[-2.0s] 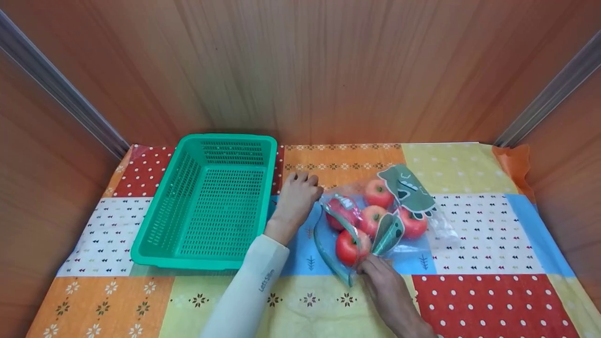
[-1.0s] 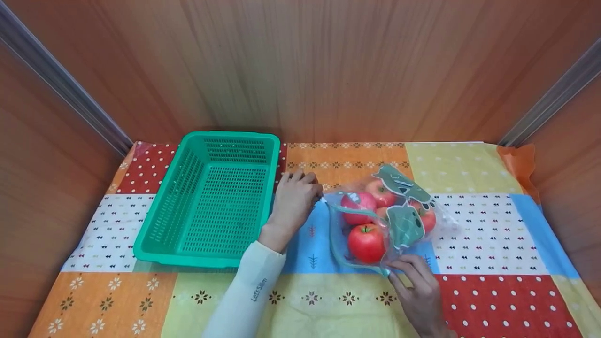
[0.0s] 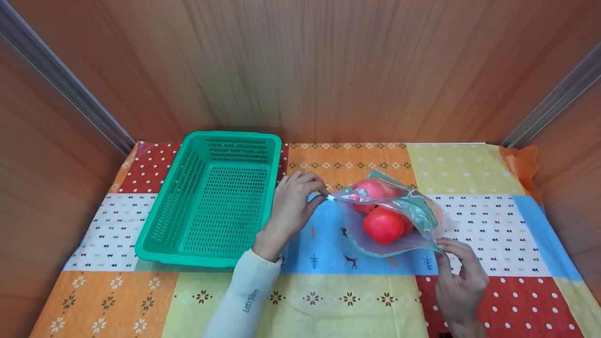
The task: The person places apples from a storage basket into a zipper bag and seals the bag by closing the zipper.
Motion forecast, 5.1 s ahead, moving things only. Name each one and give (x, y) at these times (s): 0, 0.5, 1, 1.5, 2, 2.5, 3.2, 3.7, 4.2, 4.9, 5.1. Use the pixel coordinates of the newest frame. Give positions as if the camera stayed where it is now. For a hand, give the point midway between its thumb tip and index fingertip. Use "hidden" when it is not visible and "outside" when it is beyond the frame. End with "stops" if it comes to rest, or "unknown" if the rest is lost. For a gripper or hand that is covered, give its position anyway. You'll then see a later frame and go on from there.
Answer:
clear zipper bag of apples: (391, 214) (394, 212) (395, 211) (396, 209) (395, 209) (391, 210) (383, 215) (376, 217) stops
left hand: (325, 197) (325, 195) (324, 192) (324, 190) (326, 187) (324, 186) (315, 183) (306, 181) (300, 181) stops
right hand: (434, 245) (454, 233) (464, 223) (474, 214) (482, 206) (483, 201) (483, 189) (479, 183) (474, 181) (483, 190) (416, 209)

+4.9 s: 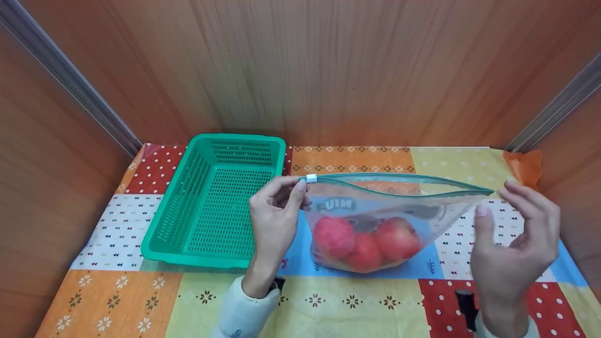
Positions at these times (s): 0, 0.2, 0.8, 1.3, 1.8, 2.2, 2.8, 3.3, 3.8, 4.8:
clear zipper bag of apples: (376, 222) (375, 223) (389, 222) (389, 222) (375, 223) (370, 223) (371, 223) (369, 224) (369, 228) (370, 230)
right hand: (485, 194) (417, 212) (305, 185) (305, 180) (326, 178) (345, 177) (379, 176) (401, 180) (416, 188) (444, 196)

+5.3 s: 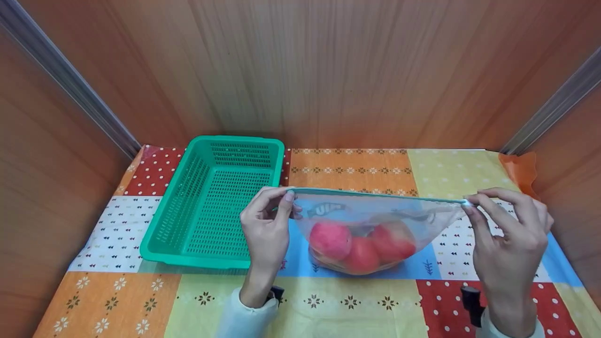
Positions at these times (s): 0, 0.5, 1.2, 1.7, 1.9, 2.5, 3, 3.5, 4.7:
clear zipper bag of apples: (367, 231) (369, 235) (374, 255) (376, 272) (375, 279) (368, 298) (366, 298) (364, 298) (355, 264)
left hand: (290, 193) (292, 197) (300, 217) (307, 232) (311, 242) (320, 292) (318, 262) (310, 258) (304, 197)
right hand: (463, 198) (467, 211) (458, 228) (436, 244) (426, 256) (410, 306) (400, 269) (395, 257) (391, 197)

